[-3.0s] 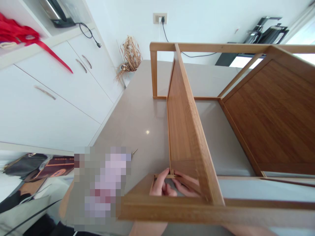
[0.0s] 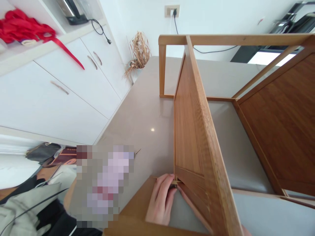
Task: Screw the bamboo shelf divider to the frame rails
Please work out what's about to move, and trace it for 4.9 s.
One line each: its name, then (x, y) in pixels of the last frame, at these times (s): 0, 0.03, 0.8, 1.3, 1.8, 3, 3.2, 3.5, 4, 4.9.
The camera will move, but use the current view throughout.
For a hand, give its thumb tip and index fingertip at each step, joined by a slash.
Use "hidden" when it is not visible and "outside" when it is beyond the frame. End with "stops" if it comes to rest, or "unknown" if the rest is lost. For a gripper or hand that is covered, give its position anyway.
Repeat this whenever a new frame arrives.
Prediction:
small metal hex key: hidden hidden hidden hidden hidden hidden hidden hidden (219, 188) (181, 198)
right hand: (187, 187)/(174, 181) (186, 187)/(174, 181) (183, 186)/(183, 185) (184, 186)/(183, 184) (182, 186)/(184, 185) (182, 188)/(184, 186) (182, 187)/(184, 185) (183, 189)/(183, 185) (219, 207)/(206, 195) (191, 209)/(186, 204)

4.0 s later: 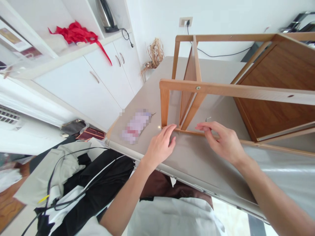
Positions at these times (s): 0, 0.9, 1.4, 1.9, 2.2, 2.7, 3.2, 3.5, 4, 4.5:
small metal hex key: (207, 120) (183, 137) (181, 137) stops
right hand: (206, 131)/(199, 128) (189, 142)/(186, 140) (187, 142)/(184, 141) (186, 141)/(183, 141) (186, 141)/(182, 141) stops

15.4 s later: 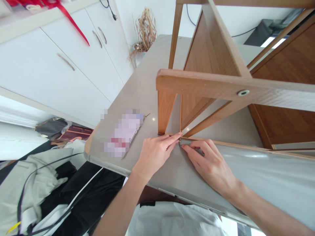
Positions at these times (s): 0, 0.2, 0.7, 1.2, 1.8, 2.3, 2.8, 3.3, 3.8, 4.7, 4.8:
right hand: (192, 154)/(183, 148) (192, 153)/(184, 147) (190, 152)/(184, 149) (191, 154)/(185, 151) (193, 154)/(185, 153) (186, 152)/(181, 152) (184, 151)/(181, 152) (185, 154)/(177, 153) (189, 155)/(179, 152) (189, 152)/(180, 150) (188, 152)/(181, 149)

